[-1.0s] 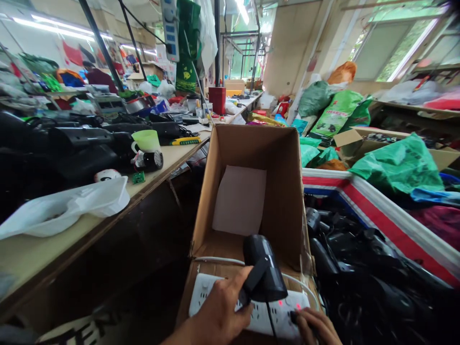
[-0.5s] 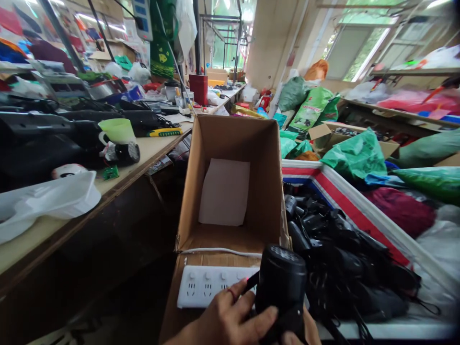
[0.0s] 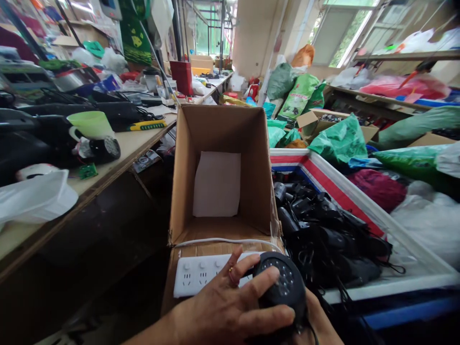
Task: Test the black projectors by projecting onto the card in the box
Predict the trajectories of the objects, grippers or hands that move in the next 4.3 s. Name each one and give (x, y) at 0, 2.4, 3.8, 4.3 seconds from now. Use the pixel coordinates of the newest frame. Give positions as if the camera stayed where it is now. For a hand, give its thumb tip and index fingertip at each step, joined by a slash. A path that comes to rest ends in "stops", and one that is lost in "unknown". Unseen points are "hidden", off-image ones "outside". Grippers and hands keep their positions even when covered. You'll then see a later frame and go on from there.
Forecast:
black projector with bracket and cord: hidden (326, 243) (300, 310) (268, 252)
left hand: (263, 338)/(288, 312) (253, 276)/(257, 255) (279, 306)/(280, 273) (259, 262)/(256, 233)
right hand: (281, 322)/(287, 278) (340, 244)/(340, 248) (356, 285)/(342, 297) (269, 290)/(268, 291)

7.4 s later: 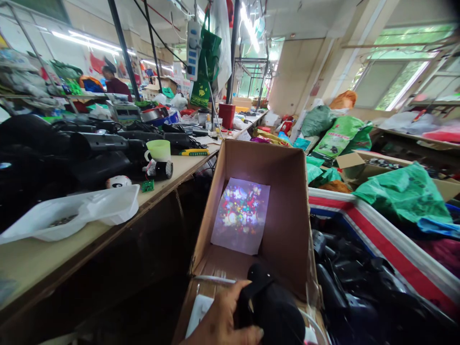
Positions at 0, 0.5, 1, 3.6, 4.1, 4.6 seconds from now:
black projector with bracket and cord: (273, 309) (297, 338) outside hidden hidden hidden
black projector with bracket and cord: hidden hidden hidden outside outside (245, 274)
left hand: (266, 342)/(265, 295) outside/(292, 342) outside (329, 330)/(307, 291) outside (232, 275)/(228, 248)

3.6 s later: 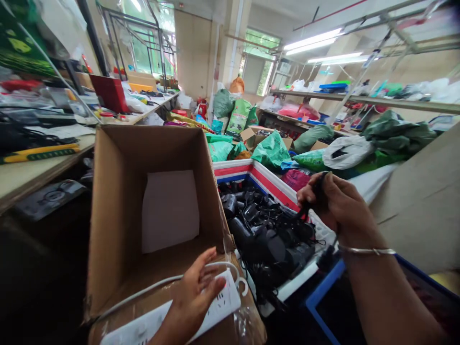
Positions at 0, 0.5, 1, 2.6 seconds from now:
black projector with bracket and cord: (270, 247) (282, 331) (145, 277) (149, 287)
left hand: (223, 270)/(215, 248) outside (114, 297)/(112, 266) (95, 325)/(95, 279)

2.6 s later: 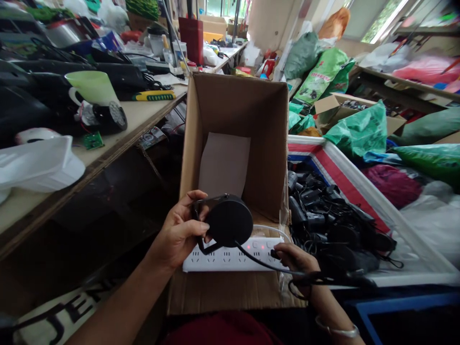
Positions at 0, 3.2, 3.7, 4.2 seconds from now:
black projector with bracket and cord: (227, 220) (250, 224) (272, 244) (275, 257)
left hand: (209, 228)/(206, 198) (244, 263)/(263, 252) (268, 286)/(278, 261) (262, 294)/(277, 243)

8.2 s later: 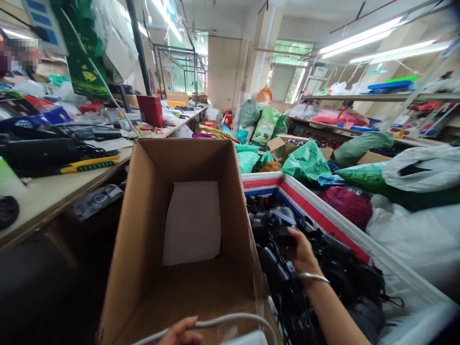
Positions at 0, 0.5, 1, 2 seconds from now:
black projector with bracket and cord: (279, 225) outside (275, 308) (150, 267)
right hand: (288, 227)/(286, 224) outside/(306, 288) (321, 310)/(316, 302) outside

